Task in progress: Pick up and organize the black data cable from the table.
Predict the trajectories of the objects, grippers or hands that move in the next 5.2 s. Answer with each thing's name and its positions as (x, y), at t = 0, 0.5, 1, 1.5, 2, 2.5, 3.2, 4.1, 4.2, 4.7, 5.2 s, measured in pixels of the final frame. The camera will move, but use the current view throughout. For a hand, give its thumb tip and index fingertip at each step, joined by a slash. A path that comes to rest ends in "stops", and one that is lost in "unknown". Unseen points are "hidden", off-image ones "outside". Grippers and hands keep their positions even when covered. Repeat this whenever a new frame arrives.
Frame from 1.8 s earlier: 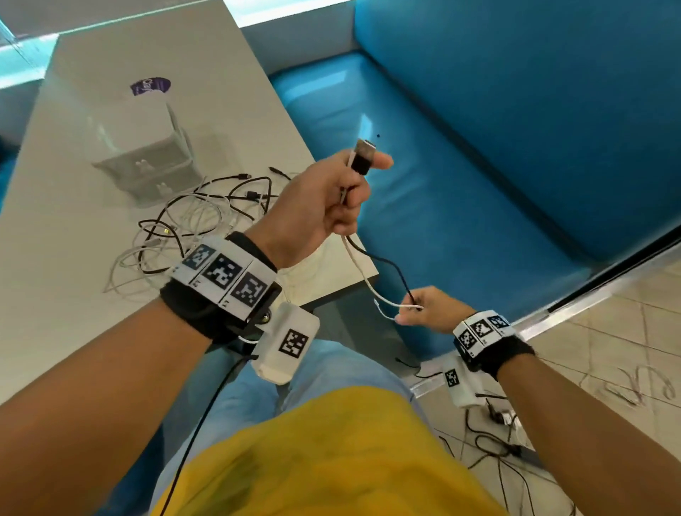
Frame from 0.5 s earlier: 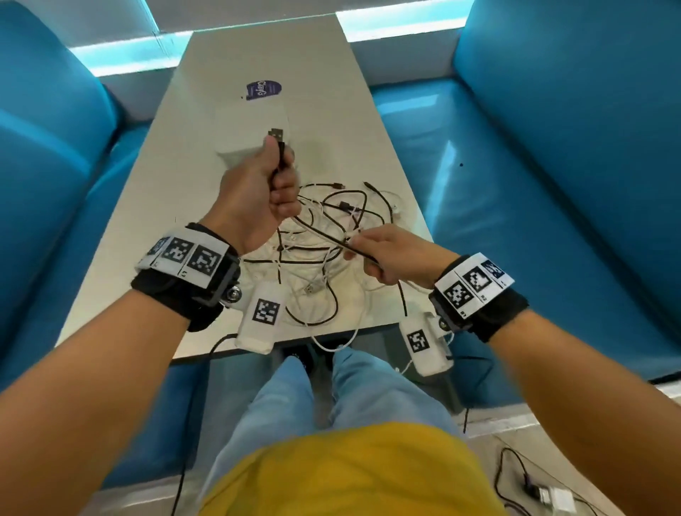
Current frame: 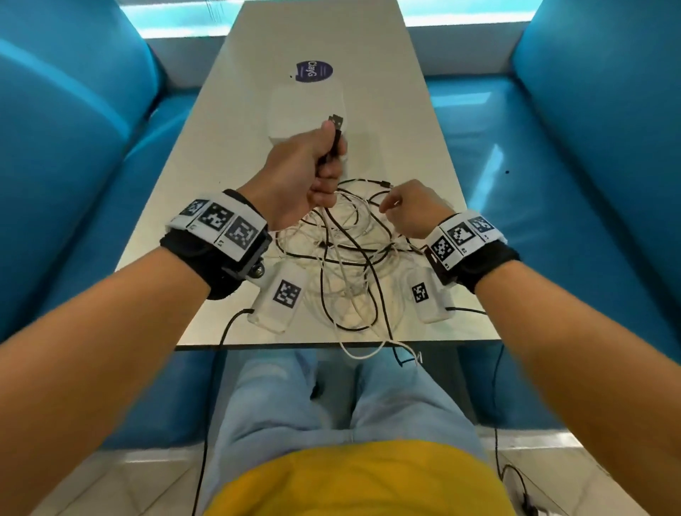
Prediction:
bunch of black data cables: (360, 250) (331, 251) (354, 215) (372, 210) (358, 222) (324, 222) (339, 227) (309, 240) (308, 243) (315, 229) (299, 241)
left hand: (330, 125)/(340, 152) (314, 147)/(317, 170) (364, 114)/(363, 134) (374, 151)/(381, 153) (351, 128)/(355, 136) (251, 140)/(258, 142) (352, 177)/(353, 177) (252, 193)/(268, 197) (262, 184)/(275, 188) (352, 199)/(352, 201) (293, 181)/(308, 190)
right hand: (390, 209)/(378, 214) (338, 246)/(340, 241) (390, 208)/(396, 204) (376, 146)/(378, 140) (376, 202)/(392, 213) (375, 199)/(381, 200) (347, 155)/(334, 141) (405, 220)/(405, 233) (403, 214)/(392, 210) (329, 159)/(318, 159) (366, 217)/(371, 238)

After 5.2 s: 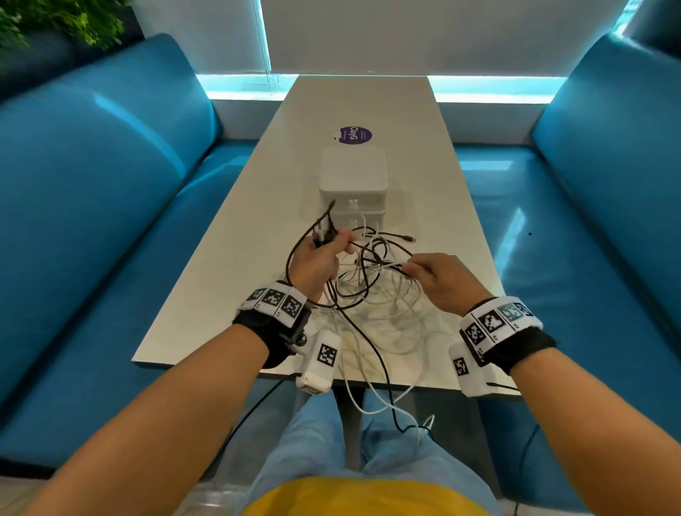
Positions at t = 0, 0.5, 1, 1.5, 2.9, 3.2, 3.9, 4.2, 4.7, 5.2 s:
bunch of black data cables: (343, 282) (304, 283) (320, 286) (360, 272) (325, 274) (305, 262) (352, 278) (352, 275) (309, 256) (366, 274)
tangle of white cables: (383, 287) (383, 290) (387, 292) (387, 292) (388, 280) (389, 279) (409, 279) (400, 284) (391, 279) (446, 286)
left hand: (343, 229)/(356, 238) (283, 223)/(295, 230) (313, 224)/(324, 230) (389, 249)/(388, 233) (324, 223)/(329, 226) (300, 208)/(308, 207) (410, 254)/(391, 275) (385, 228)/(392, 242) (323, 179)/(335, 192) (409, 213)/(422, 232)
right hand: (404, 266)/(408, 285) (430, 278)/(440, 297) (384, 246)/(383, 236) (390, 244)/(384, 249) (404, 271)/(407, 286) (418, 277)/(427, 287) (396, 216)/(390, 223) (384, 275)/(391, 279) (410, 262)/(423, 277) (404, 241)/(400, 231)

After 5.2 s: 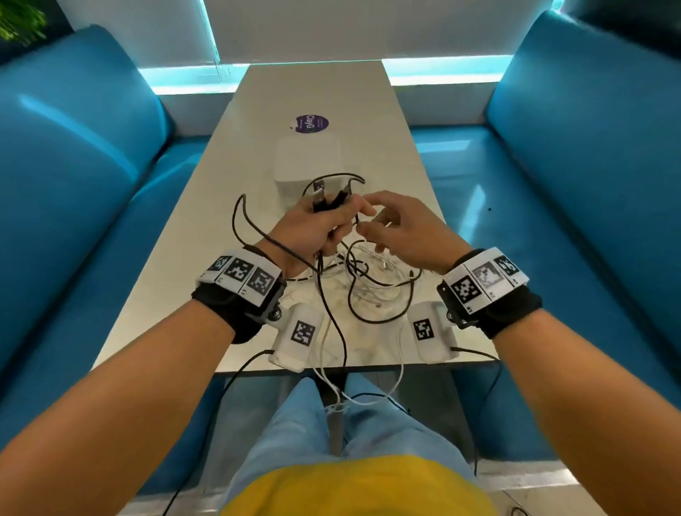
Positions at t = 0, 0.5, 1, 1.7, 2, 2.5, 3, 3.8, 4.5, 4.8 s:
bunch of black data cables: (321, 261) (441, 284) (476, 340) (446, 321) (449, 299) (468, 300) (514, 320) (488, 334) (439, 310) (399, 278)
left hand: (358, 196)/(371, 214) (447, 337)/(410, 320) (483, 334)/(468, 327) (455, 294)/(454, 305) (485, 248)/(466, 259) (548, 216)/(532, 263) (564, 216)/(554, 260) (547, 262)/(518, 275) (475, 249)/(488, 253) (406, 178)/(405, 213)
right hand: (357, 224)/(353, 215) (538, 319)/(547, 338) (512, 314)/(496, 272) (484, 268)/(482, 242) (572, 317)/(576, 318) (525, 356)/(558, 384) (496, 318)/(483, 306) (534, 301)/(516, 286) (456, 200)/(448, 241) (407, 197)/(370, 231)

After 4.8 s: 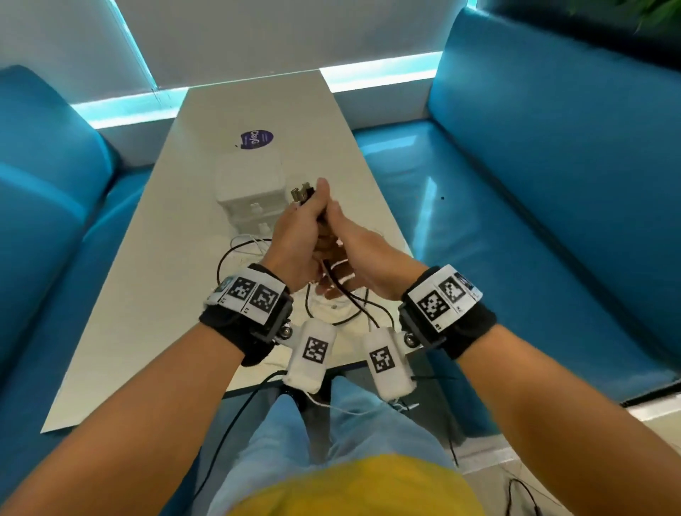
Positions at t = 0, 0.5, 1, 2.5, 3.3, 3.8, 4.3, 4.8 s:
bunch of black data cables: (335, 277) (271, 305) (245, 337) (244, 287) (279, 288) (288, 272) (287, 269) (273, 275)
left hand: (326, 181)/(329, 214) (210, 221)/(208, 259) (216, 260)/(194, 281) (194, 199)/(207, 209) (263, 232)/(264, 220) (286, 232)/(281, 231) (283, 219)/(283, 216) (255, 209)/(257, 209)
right hand: (327, 200)/(303, 236) (328, 306)/(330, 321) (285, 242)/(273, 252) (304, 266)/(306, 263) (283, 226)/(279, 221) (280, 208)/(268, 206) (287, 206)/(280, 206) (298, 242)/(304, 238)

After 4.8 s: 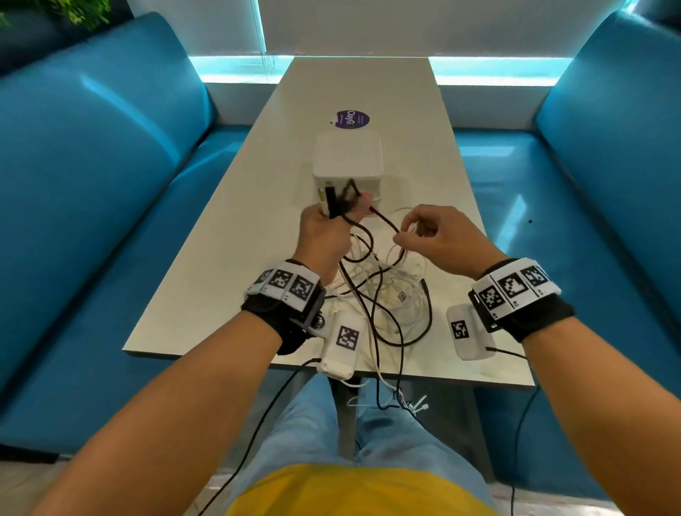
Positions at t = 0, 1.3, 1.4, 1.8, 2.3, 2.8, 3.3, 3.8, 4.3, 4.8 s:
bunch of black data cables: (362, 266) (355, 271) (353, 274) (331, 281) (338, 276) (365, 282) (325, 288) (312, 291) (317, 295) (312, 295)
tangle of white cables: (392, 289) (392, 289) (392, 289) (377, 280) (369, 282) (369, 282) (369, 282) (361, 249) (373, 254) (359, 255)
left hand: (364, 195)/(365, 195) (371, 227)/(374, 230) (363, 218)/(367, 216) (325, 214)/(331, 220) (334, 196)/(340, 199) (368, 234)/(364, 239) (340, 233)/(335, 239) (336, 232)/(330, 241) (341, 235)/(338, 240) (335, 237)/(330, 246)
right hand: (395, 238)/(402, 236) (365, 218)/(363, 194) (369, 243)/(369, 254) (415, 227)/(417, 248) (386, 225)/(380, 218) (359, 191)/(354, 196) (384, 338)/(369, 322) (380, 272)/(386, 276) (360, 347)/(356, 341) (381, 247)/(387, 252)

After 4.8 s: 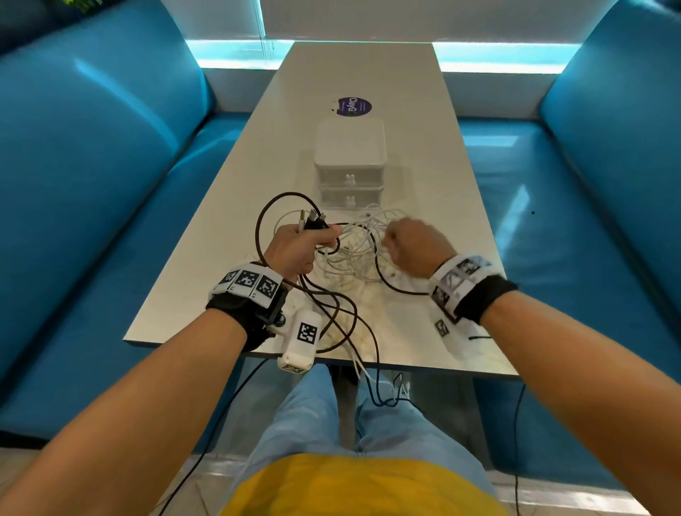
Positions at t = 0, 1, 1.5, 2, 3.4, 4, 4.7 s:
bunch of black data cables: (314, 285) (317, 283) (292, 272) (293, 261) (293, 260) (297, 258) (306, 247)
tangle of white cables: (362, 245) (353, 251) (361, 234) (362, 234) (358, 229) (340, 227) (347, 237)
left hand: (338, 227)/(332, 235) (336, 222)/(332, 231) (277, 195)/(281, 203) (297, 175)/(301, 186) (282, 177)/(293, 189) (306, 171)/(316, 179) (297, 153)/(312, 160)
right hand: (384, 237)/(390, 242) (356, 233)/(360, 243) (395, 236)/(401, 247) (384, 216)/(371, 203) (422, 248)/(426, 250) (343, 234)/(339, 187) (343, 226)/(341, 218)

